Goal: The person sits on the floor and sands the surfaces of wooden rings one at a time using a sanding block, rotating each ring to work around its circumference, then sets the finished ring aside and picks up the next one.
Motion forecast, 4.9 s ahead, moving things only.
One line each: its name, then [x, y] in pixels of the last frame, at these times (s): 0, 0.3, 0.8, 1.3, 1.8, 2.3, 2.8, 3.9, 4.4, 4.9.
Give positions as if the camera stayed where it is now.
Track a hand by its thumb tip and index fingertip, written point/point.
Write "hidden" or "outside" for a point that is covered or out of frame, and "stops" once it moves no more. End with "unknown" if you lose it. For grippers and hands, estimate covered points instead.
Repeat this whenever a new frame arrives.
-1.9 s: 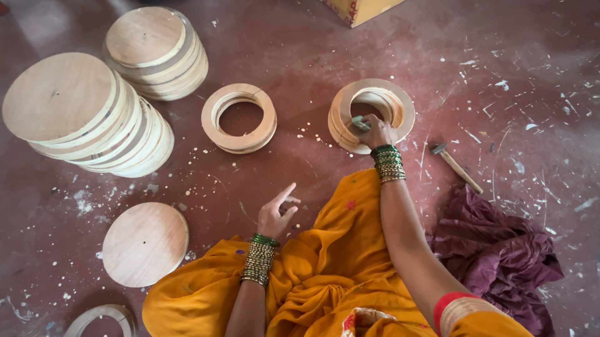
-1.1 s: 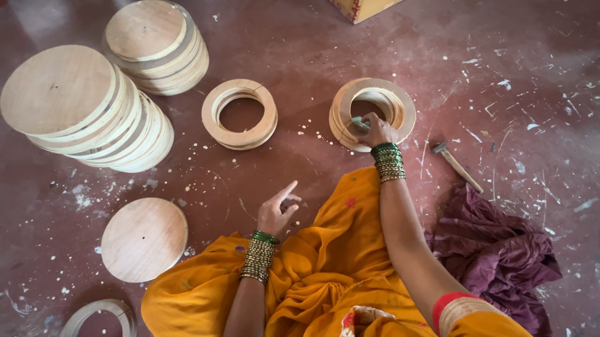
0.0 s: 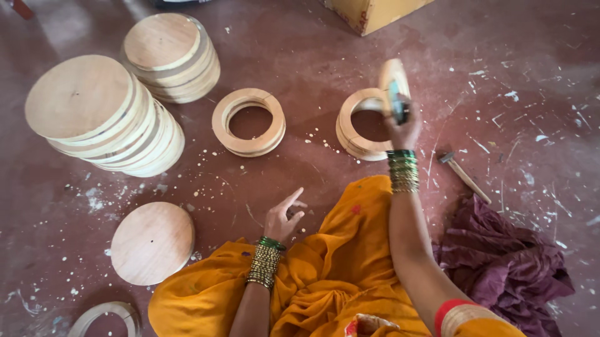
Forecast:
green sandpaper piece: [398, 105] [400, 107] [326, 118] [304, 150] [302, 159] [349, 127] [372, 134] [379, 135] [357, 128] [370, 141]
wooden ring with blue-grey marks: [395, 94] [371, 126] [304, 180] [271, 177] [290, 177] [332, 102] [389, 109] [384, 118] stops
left hand: [302, 213]/[300, 185] [300, 206]/[293, 180] [271, 194]/[268, 184] [264, 191]/[255, 186] [301, 205]/[288, 180] [296, 204]/[287, 181] stops
right hand: [388, 111]/[400, 94] [402, 125]/[393, 101] [348, 121]/[333, 120] [302, 158]/[296, 139] [295, 167]/[290, 154] [339, 139]/[342, 117] [374, 141]/[373, 127] [375, 141]/[377, 127] [354, 136]/[362, 127] [373, 144]/[372, 136]

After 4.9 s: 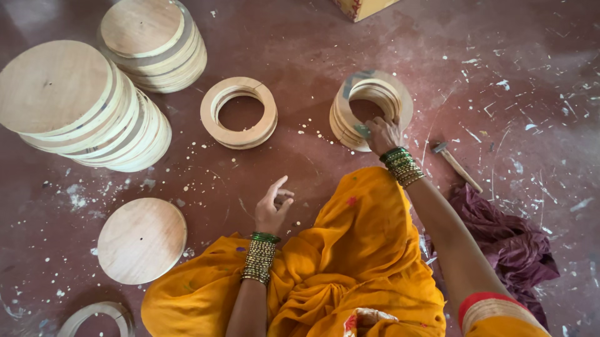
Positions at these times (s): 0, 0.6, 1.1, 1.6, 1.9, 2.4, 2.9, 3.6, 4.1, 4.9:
green sandpaper piece: [363, 131] [369, 137] [360, 133] [360, 134] [361, 134] [361, 132] [360, 132] [360, 131] [302, 161] [280, 194]
left hand: [290, 201]/[283, 175] [290, 200]/[283, 175] [290, 200]/[282, 175] [292, 201]/[284, 176] [292, 201]/[284, 176] [293, 201]/[285, 176] [293, 201]/[285, 176] [292, 201]/[285, 175] [293, 220]/[292, 201] [296, 207]/[294, 205]
right hand: [366, 134]/[365, 126] [375, 138]/[371, 131] [362, 138]/[362, 124] [363, 140]/[363, 127] [366, 139]/[364, 126] [364, 138]/[363, 126] [363, 137]/[361, 125] [361, 136]/[362, 125] [303, 167]/[309, 154] [269, 204]/[260, 189]

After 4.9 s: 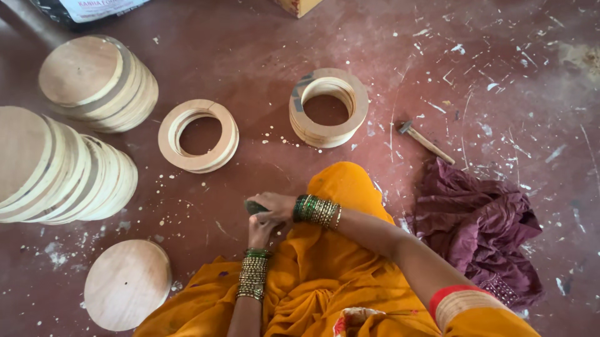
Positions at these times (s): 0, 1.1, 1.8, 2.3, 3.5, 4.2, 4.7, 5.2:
green sandpaper piece: [256, 207] [271, 205] [271, 205] [271, 205] [272, 149] [250, 169] [246, 182] [274, 152]
pale wooden ring with seam: [197, 134] [197, 134] [197, 134] [199, 137] [236, 192] [244, 191] [244, 193] [244, 184]
left hand: [281, 212]/[280, 210] [273, 124]/[280, 123] [281, 113]/[280, 104] [233, 156]/[217, 136] [240, 192]/[242, 187] [249, 199]/[235, 180] [251, 195]/[233, 176] [256, 194]/[239, 173]
right hand: [252, 216]/[241, 203] [374, 79]/[350, 83] [357, 88]/[353, 85] [312, 128]/[314, 121] [268, 158]/[260, 137] [257, 173]/[242, 162] [256, 188]/[238, 174] [274, 154]/[264, 139]

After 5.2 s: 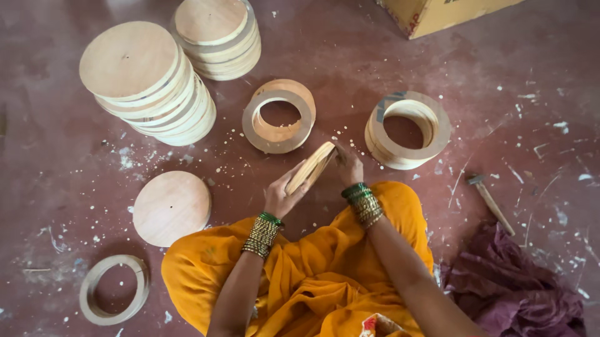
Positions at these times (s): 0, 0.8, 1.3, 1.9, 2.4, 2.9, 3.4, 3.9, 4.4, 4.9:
green sandpaper piece: [338, 153] [334, 150] [331, 156] [320, 156] [314, 162] [323, 172] [296, 199] [352, 151] [365, 145] [345, 149]
pale wooden ring with seam: [310, 168] [309, 170] [303, 178] [304, 176] [302, 179] [290, 173] [288, 172] [301, 164] [314, 149] [295, 170]
left hand: [305, 183]/[300, 158] [306, 183]/[301, 159] [298, 182]/[296, 165] [294, 182]/[292, 163] [295, 182]/[291, 162] [286, 175]/[277, 158] [285, 172]/[276, 155] [307, 191]/[318, 173] [314, 185]/[303, 158] [254, 163]/[260, 160]
right hand: [333, 155]/[331, 138] [337, 152]/[328, 135] [329, 157]/[322, 141] [321, 162]/[313, 143] [313, 167]/[309, 151] [324, 180]/[316, 165] [305, 206]/[287, 189] [350, 140]/[339, 142] [358, 145]/[352, 142] [341, 149]/[340, 150]

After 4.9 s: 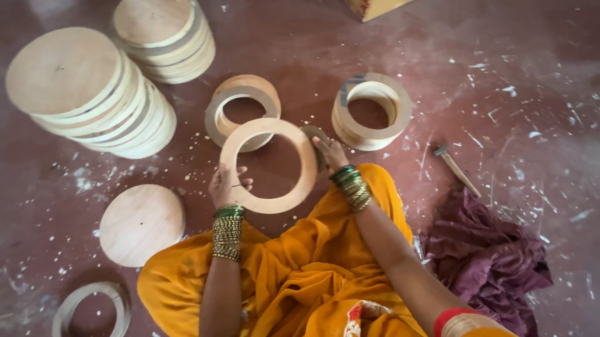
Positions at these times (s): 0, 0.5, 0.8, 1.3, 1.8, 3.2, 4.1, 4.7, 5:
green sandpaper piece: [315, 138] [286, 163] [275, 184] [276, 181] [361, 126] [370, 133] stops
pale wooden ring with seam: [268, 166] [259, 152] [264, 150] [266, 136] [374, 90] [377, 104] stops
left hand: [225, 164]/[231, 160] [226, 162]/[227, 155] [233, 161]/[234, 151] [238, 164]/[235, 147] [257, 167]/[246, 146] [259, 174]/[246, 151] [261, 174]/[246, 149] [263, 174]/[249, 149] [285, 200]/[286, 199]
right hand: [312, 138]/[311, 139] [285, 177]/[283, 150] [286, 192]/[276, 172] [291, 185]/[279, 167] [366, 130]/[362, 115] [371, 137]/[369, 122] stops

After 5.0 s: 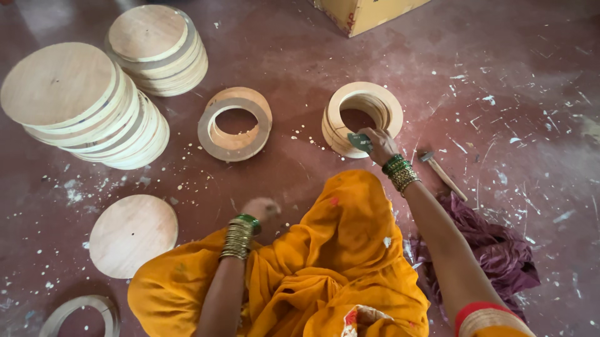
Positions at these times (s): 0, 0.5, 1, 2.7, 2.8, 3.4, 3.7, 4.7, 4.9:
green sandpaper piece: [359, 141] [344, 132] [289, 176] [297, 168] [296, 168] [301, 166] [299, 166] [306, 154] [295, 157]
grey-faced wooden ring: [233, 129] [233, 129] [233, 129] [233, 129] [233, 129] [233, 129] [234, 133] [273, 179] [276, 182]
left hand: [278, 209]/[278, 208] [293, 231]/[291, 231] [298, 214]/[301, 215] unknown
right hand: [363, 143]/[358, 131] [344, 136]/[342, 122] [295, 178]/[288, 166] [294, 173]/[298, 161] [294, 174]/[297, 162] [296, 173]/[301, 160] [294, 172]/[298, 160] [297, 158]/[299, 143] [297, 164]/[297, 148]

